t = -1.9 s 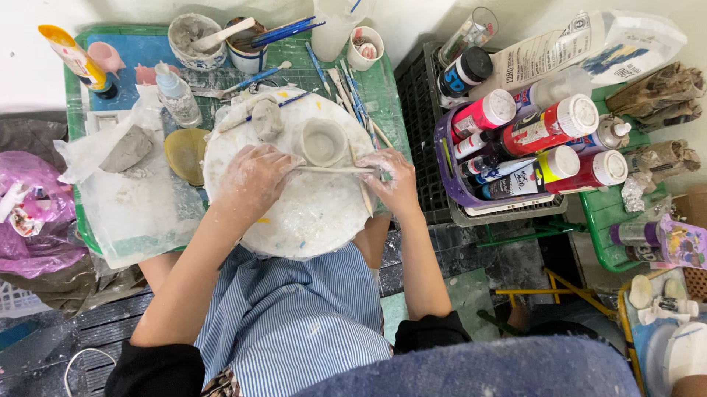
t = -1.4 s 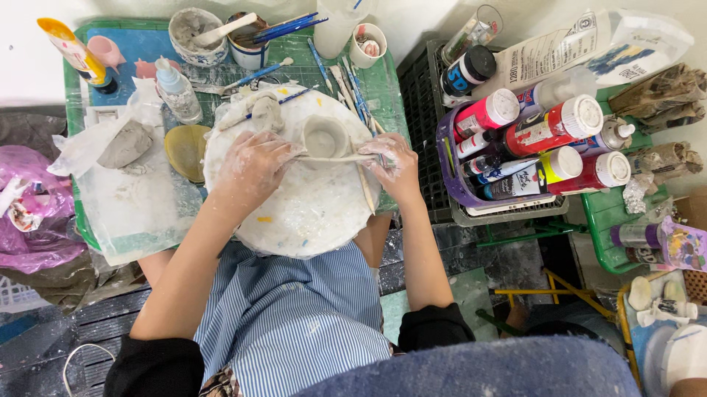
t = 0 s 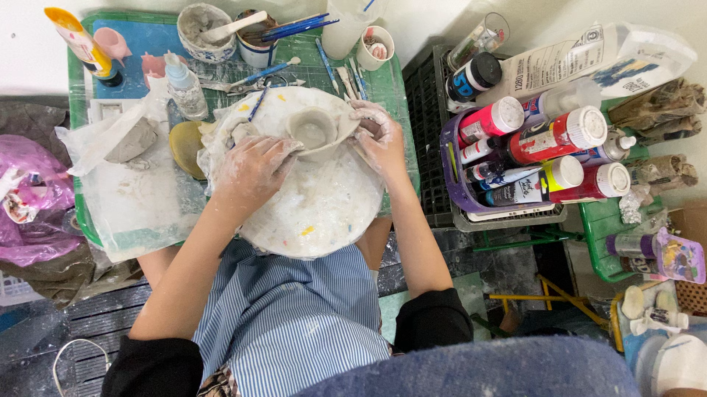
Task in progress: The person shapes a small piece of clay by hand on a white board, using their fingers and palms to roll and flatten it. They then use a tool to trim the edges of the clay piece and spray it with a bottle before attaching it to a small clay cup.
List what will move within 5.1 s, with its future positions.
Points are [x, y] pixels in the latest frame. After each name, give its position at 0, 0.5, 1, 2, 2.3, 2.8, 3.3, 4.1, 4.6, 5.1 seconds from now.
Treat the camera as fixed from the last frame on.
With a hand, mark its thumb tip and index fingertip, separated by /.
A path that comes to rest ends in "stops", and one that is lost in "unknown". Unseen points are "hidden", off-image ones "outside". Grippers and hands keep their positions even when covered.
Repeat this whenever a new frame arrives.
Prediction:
flat clay strip: [328, 147] [328, 144] [319, 146] [322, 149] [326, 146] [336, 149] [331, 174] [322, 184] [330, 178] [332, 170]
small clay cup: [310, 130] [310, 130] [287, 133] [298, 139] [303, 134] [336, 144] stops
left hand: [292, 159]/[294, 145] [291, 161]/[291, 148] [289, 172]/[283, 155] [303, 121]/[301, 100] [307, 176]/[297, 148] [302, 179]/[309, 165] [293, 189]/[300, 172] [277, 195]/[290, 175] [284, 172]/[304, 159] [290, 158]/[306, 142]
right hand: [359, 133]/[354, 115] [341, 120]/[337, 95] [328, 118]/[318, 96] [329, 135]/[333, 107] [337, 113]/[326, 92] [352, 128]/[333, 113] [363, 167]/[356, 156] [365, 189]/[355, 180] [374, 189]/[365, 178] [379, 178]/[369, 168]

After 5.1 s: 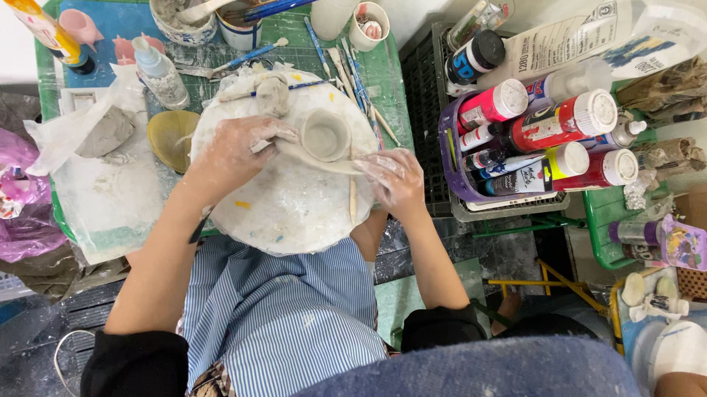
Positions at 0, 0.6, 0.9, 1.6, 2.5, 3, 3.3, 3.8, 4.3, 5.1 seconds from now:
flat clay strip: [320, 164] [322, 151] [323, 154] [317, 155] [312, 150] [315, 153] [315, 151] [323, 155] [324, 153] [323, 145]
left hand: [275, 153]/[291, 135] [282, 145]/[293, 127] [286, 147]/[297, 122] [288, 131]/[291, 128] [267, 120]/[287, 100] [288, 120]/[298, 125] [289, 114]/[301, 121] [305, 145]/[308, 145] [296, 150]/[312, 136] [304, 161]/[311, 136]
right hand: [370, 172]/[359, 162] [369, 162]/[361, 148] [366, 163]/[359, 148] [359, 155]/[347, 141] [360, 149]/[342, 135] [359, 151]/[339, 142] [360, 150]/[337, 138] [337, 167]/[332, 145] [334, 171]/[329, 131] [346, 147]/[338, 137]

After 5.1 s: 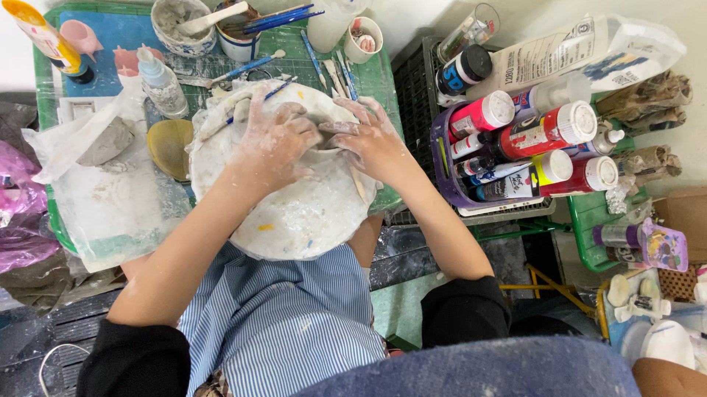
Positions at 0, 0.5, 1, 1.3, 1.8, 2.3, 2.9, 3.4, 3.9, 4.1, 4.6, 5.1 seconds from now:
flat clay strip: [323, 153] [323, 156] [329, 156] [326, 157] [329, 152] [313, 165] [305, 172] [310, 164] stops
small clay cup: [324, 140] [320, 139] [324, 139] [323, 140] [324, 141] [322, 151] [324, 181] stops
left hand: [304, 169]/[311, 145] [305, 154]/[308, 150] [314, 151]/[325, 132] [300, 156]/[321, 130] [303, 181]/[311, 128] [251, 203]/[233, 173] [316, 219]/[285, 158] [307, 212]/[320, 197] [306, 218]/[309, 197] [319, 219]/[313, 195] [317, 218]/[318, 203] [325, 226]/[321, 192]
right hand: [345, 155]/[337, 146] [340, 164]/[334, 145] [348, 167]/[334, 148] [347, 170]/[334, 145] [348, 167]/[361, 130] [372, 161]/[382, 136] [338, 161]/[335, 127] [336, 164]/[331, 140] [341, 171]/[333, 143] [342, 171]/[336, 139] [337, 175]/[336, 143] [335, 176]/[328, 142]

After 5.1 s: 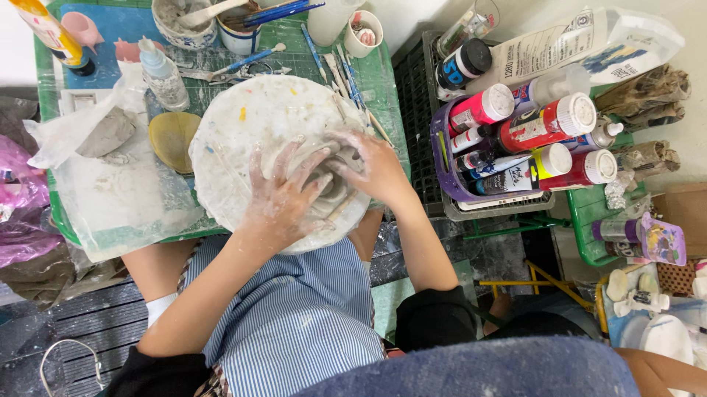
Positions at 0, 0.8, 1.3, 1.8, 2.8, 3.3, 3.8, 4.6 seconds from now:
flat clay strip: [315, 154] [304, 161] [302, 167] [299, 168] [296, 173] [293, 176] [298, 173] [296, 166]
left hand: [328, 219]/[324, 185] [316, 180]/[275, 119] [287, 179]/[279, 134] [283, 182]/[279, 136] [260, 168]/[277, 126] [263, 161]/[283, 128] [316, 181]/[300, 146] [296, 193]/[278, 151]
right hand: [338, 169]/[331, 134] [326, 163]/[309, 140] [324, 166]/[311, 138] [321, 168]/[306, 134] [322, 176]/[303, 135] [324, 181]/[317, 128] [326, 177]/[316, 131] [317, 168]/[311, 139]

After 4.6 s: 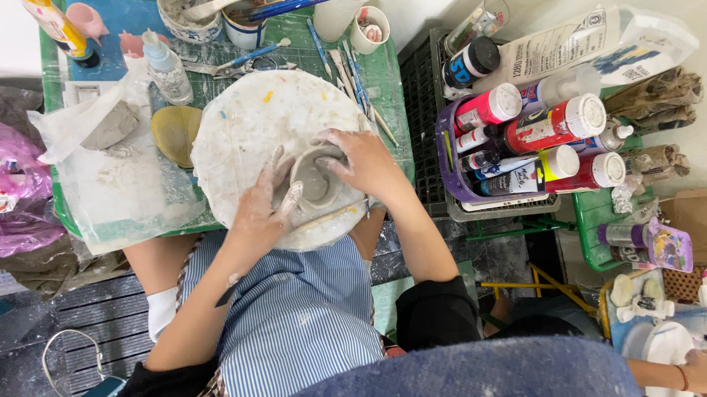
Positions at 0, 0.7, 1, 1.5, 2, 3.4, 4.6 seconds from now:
flat clay strip: [299, 163] [289, 158] [283, 158] [276, 158] [276, 159] hidden hidden
small clay cup: [317, 179] [305, 181] [296, 182] [291, 181] [294, 180] [296, 185] [309, 182]
left hand: [299, 191]/[281, 148] [286, 176]/[278, 145] [274, 176]/[265, 137] [271, 178]/[260, 139] [272, 177]/[262, 140] [244, 201]/[266, 151] [247, 221]/[250, 176]
right hand: [320, 166]/[314, 136] [299, 161]/[289, 146] [301, 157]/[291, 142] [295, 167]/[289, 140] [294, 178]/[278, 129] [284, 213]/[280, 186] [291, 213]/[302, 204]

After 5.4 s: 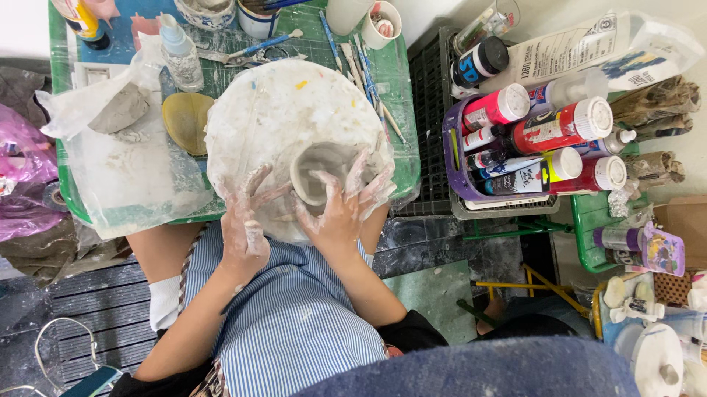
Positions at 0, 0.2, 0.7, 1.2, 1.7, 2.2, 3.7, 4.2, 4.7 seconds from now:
small lump of clay: [365, 182] [365, 182] [365, 182] [365, 182] [365, 182] [367, 185] [421, 168] [395, 188] [407, 194]
wooden modeling tool: [313, 217] [313, 217] [313, 217] [313, 217] [313, 217] [290, 230] hidden [291, 115] [278, 130]
left hand: [256, 216]/[258, 173] [260, 210]/[260, 180] [305, 180]/[283, 129] [286, 165]/[269, 120] [261, 198]/[242, 160] [265, 237]/[263, 215] [283, 174]/[277, 142] [282, 134]/[287, 105] [284, 189]/[287, 163]
right hand: [296, 201]/[316, 180] [293, 202]/[308, 184] [328, 165]/[349, 135] [331, 164]/[350, 135] [364, 184]/[379, 155] [349, 189]/[366, 162] [422, 160]/[433, 145] [374, 178]/[392, 173] [410, 182]/[407, 185]

